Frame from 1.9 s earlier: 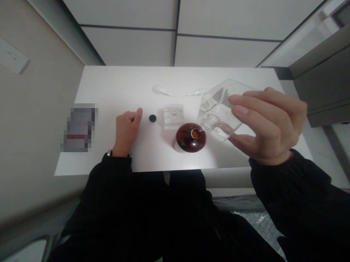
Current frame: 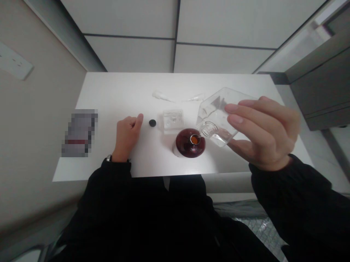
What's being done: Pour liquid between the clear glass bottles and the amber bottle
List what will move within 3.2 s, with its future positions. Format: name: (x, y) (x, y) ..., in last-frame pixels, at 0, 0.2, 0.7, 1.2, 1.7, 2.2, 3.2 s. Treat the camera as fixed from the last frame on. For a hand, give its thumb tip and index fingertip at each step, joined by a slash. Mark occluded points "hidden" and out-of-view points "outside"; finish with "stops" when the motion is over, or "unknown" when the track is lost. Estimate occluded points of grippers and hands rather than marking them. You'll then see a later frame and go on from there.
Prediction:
clear hexagonal glass bottle: (226, 116) (226, 116) (227, 115) (229, 115) (231, 114) (233, 112) (240, 108)
right hand: (224, 124)/(224, 118) (225, 123)/(224, 117) (223, 124)/(224, 117) (222, 124)/(226, 117) (225, 125)/(228, 117) (232, 129)/(226, 120) (236, 135)/(233, 120)

